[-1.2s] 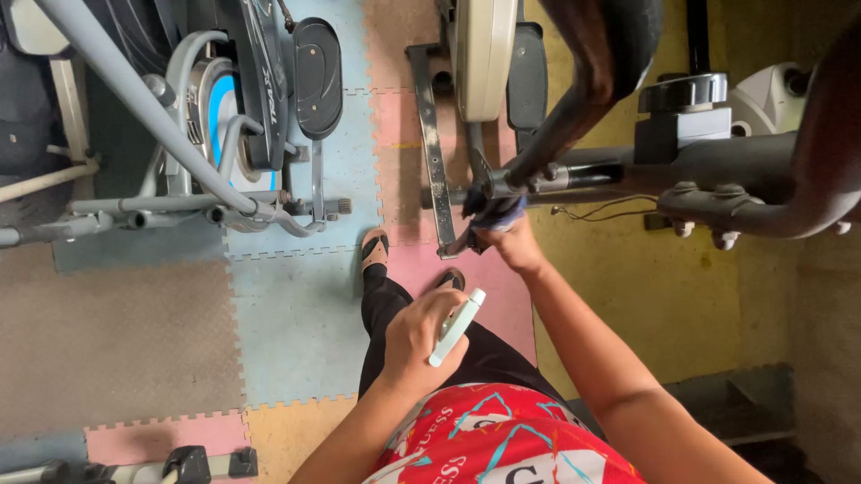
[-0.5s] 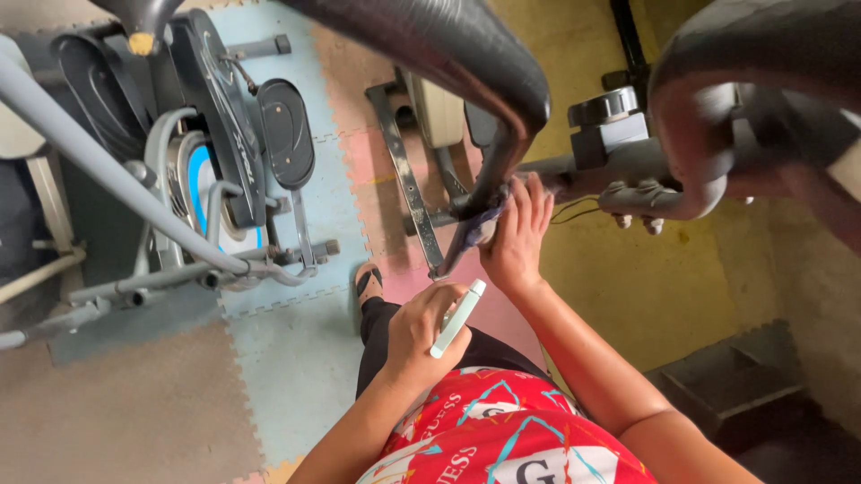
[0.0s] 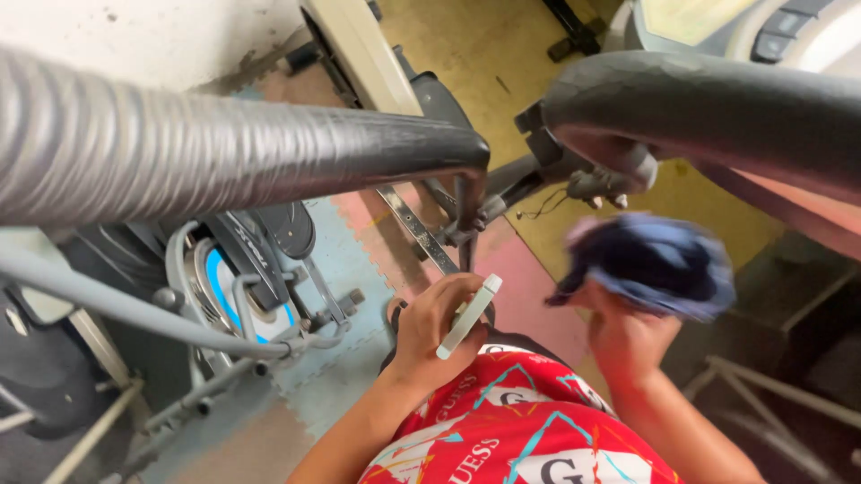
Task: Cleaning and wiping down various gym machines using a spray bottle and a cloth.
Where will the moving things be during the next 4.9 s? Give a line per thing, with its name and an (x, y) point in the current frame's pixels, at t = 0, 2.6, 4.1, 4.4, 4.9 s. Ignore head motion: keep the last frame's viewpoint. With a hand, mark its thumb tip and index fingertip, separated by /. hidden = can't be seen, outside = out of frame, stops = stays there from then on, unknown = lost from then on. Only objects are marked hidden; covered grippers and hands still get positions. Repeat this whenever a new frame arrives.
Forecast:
spray bottle with pale green trigger head: (467, 320) (550, 332) (572, 314) (566, 299) (553, 278)
blue and grey cloth: (646, 265) hidden hidden hidden (656, 210)
left hand: (474, 323)/(483, 289) (569, 323)/(609, 301) (583, 306)/(622, 280) (579, 294)/(615, 263) (566, 273)/(599, 238)

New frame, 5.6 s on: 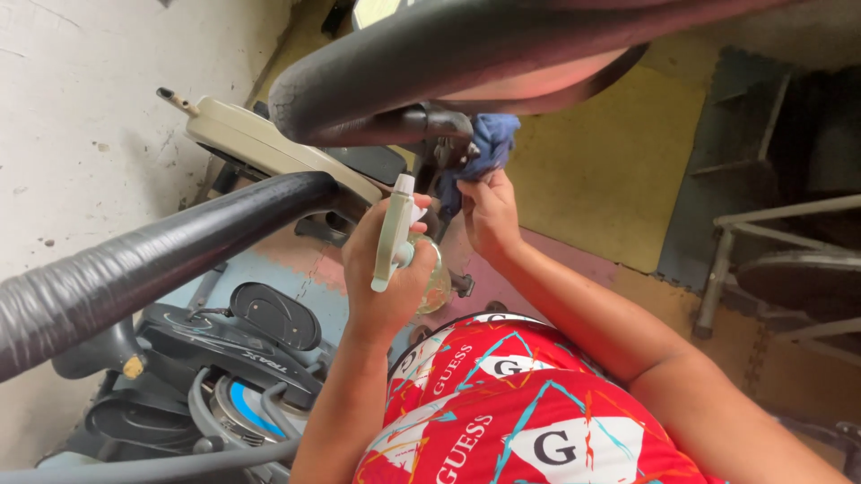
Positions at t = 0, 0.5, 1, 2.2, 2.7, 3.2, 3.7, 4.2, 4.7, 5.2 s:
spray bottle with pale green trigger head: (405, 249) (371, 279) (363, 282) (426, 308) (481, 357) (551, 411) (594, 474) (538, 446) (441, 342) (409, 294)
blue and grey cloth: (482, 151) (421, 164) (431, 145) (493, 248) (542, 277) (615, 364) (667, 436) (569, 386) (468, 282) (497, 149)
left hand: (418, 243)/(422, 206) (387, 272)/(387, 233) (379, 279)/(387, 245) (433, 322)/(450, 291) (483, 370)/(502, 345) (551, 424)/(565, 399) (596, 483)/(599, 467) (539, 457)/(540, 435) (449, 353)/(447, 328) (416, 297)/(413, 274)
right hand: (464, 185)/(467, 160) (420, 189)/(437, 147) (439, 145)/(444, 113) (527, 257)/(492, 207) (560, 311)/(535, 257) (687, 388)/(628, 321) (756, 459)/(668, 389) (636, 382)/(563, 348) (500, 263)/(466, 251) (525, 131)/(477, 126)

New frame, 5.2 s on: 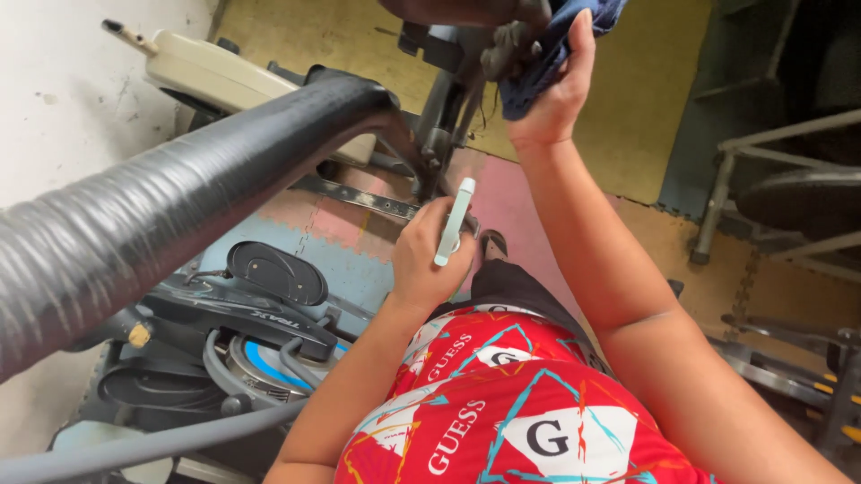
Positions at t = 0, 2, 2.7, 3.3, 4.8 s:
spray bottle with pale green trigger head: (455, 229) (690, 337) (746, 198) (773, 98) outside
blue and grey cloth: (554, 48) (572, 96) (689, 123) (726, 21) hidden
left hand: (464, 232)/(457, 207) (692, 325)/(682, 306) (751, 193)/(746, 185) (782, 93)/(766, 87) outside
right hand: (591, 21)/(532, 20) (565, 72)/(566, 76) (730, 49)/(672, 104) outside unknown

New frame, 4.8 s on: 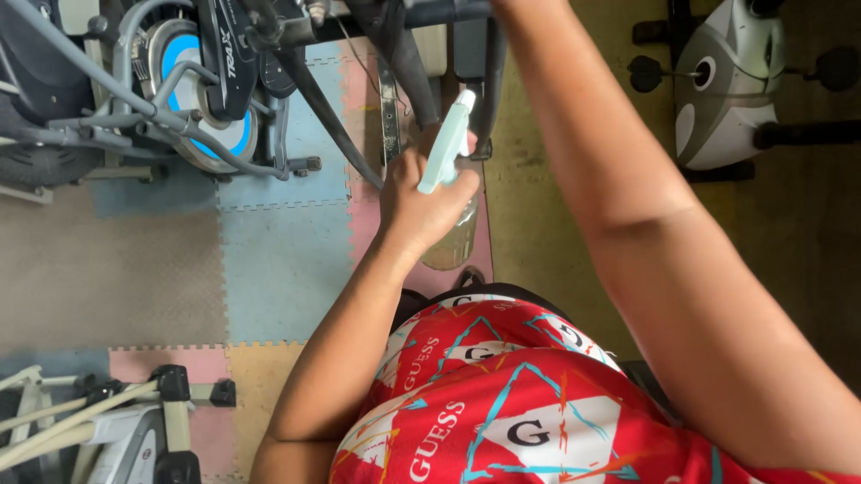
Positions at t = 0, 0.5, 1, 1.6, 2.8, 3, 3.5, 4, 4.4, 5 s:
spray bottle with pale green trigger head: (449, 175) (440, 166) (443, 159) (450, 149) (425, 150) (442, 143) (465, 126) (488, 108) (511, 116) (529, 121)
blue and grey cloth: hidden hidden hidden (509, 5) (492, 17) (424, 20) (521, 29) outside (553, 27) outside
left hand: (464, 173)/(465, 136) (456, 162)/(458, 124) (456, 157)/(459, 125) (462, 146)/(467, 113) (434, 146)/(435, 118) (454, 140)/(457, 110) (474, 122)/(479, 96) (499, 110)/(507, 83) (518, 113)/(519, 91) (531, 115)/(519, 94)

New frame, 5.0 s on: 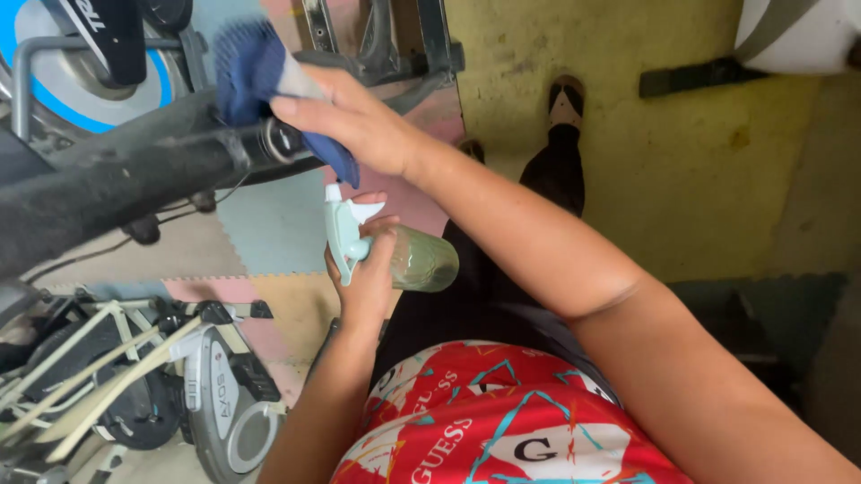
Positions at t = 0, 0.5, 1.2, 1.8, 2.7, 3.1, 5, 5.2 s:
spray bottle with pale green trigger head: (387, 249) (406, 252) (444, 201) (484, 99) (370, 38) (378, 33) outside outside
blue and grey cloth: (276, 91) (329, 141) (337, 110) (309, 108) (163, 123) (144, 81) hidden outside
left hand: (391, 236)/(374, 202) (403, 224)/(386, 214) (427, 176)/(403, 168) (452, 78)/(448, 87) (342, 14)/(348, 26) (349, 15)/(354, 33) outside outside
right hand: (283, 113)/(271, 113) (315, 110)/(303, 127) (317, 111)/(319, 128) (292, 101)/(303, 121) (157, 106)/(191, 128) (179, 108)/(138, 82) unknown

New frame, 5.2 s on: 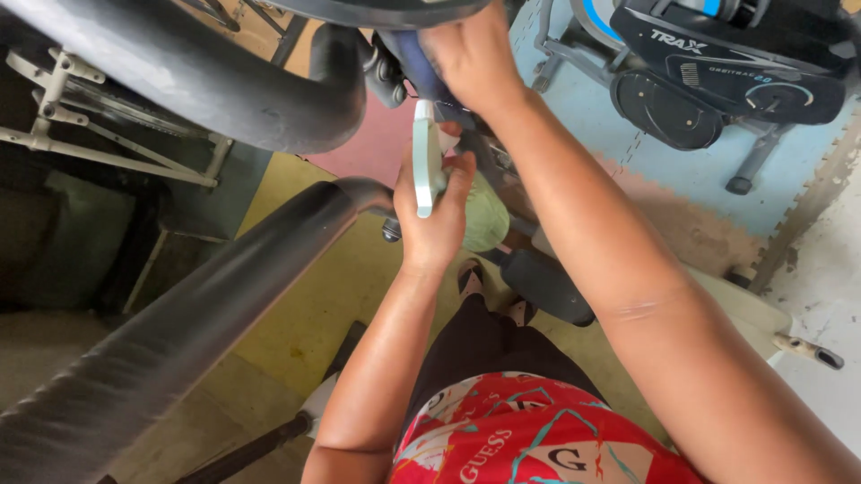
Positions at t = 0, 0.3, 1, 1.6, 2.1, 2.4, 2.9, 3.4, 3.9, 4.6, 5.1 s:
spray bottle with pale green trigger head: (448, 186) (439, 194) (442, 201) (443, 206) (449, 199) (451, 205) (449, 209) (449, 216) (463, 211) (462, 202) (473, 207)
blue and grey cloth: (420, 62) (487, 110) (29, 67) (448, 89) (458, 69) (509, 111) (521, 146) (462, 161) (467, 149) (488, 168) (512, 186)
left hand: (464, 166)/(447, 133) (461, 183)/(444, 138) (466, 211)/(462, 166) (471, 204)/(458, 180) (468, 185)/(458, 161) (470, 191)/(462, 165) (470, 198)/(459, 176) (467, 207)/(452, 186) (473, 203)/(455, 183) (473, 200)/(454, 190) (480, 203)/(465, 192)
right hand: (425, 16)/(425, 11) (459, 73)/outside (220, 71)/outside (439, 109)/(459, 33) (442, 93)/(473, 56) (475, 73)/(477, 84) (531, 95)/(506, 99) (480, 146)/(478, 131) (454, 151)/(471, 125) (471, 178)/(498, 148) (493, 191)/(495, 176)

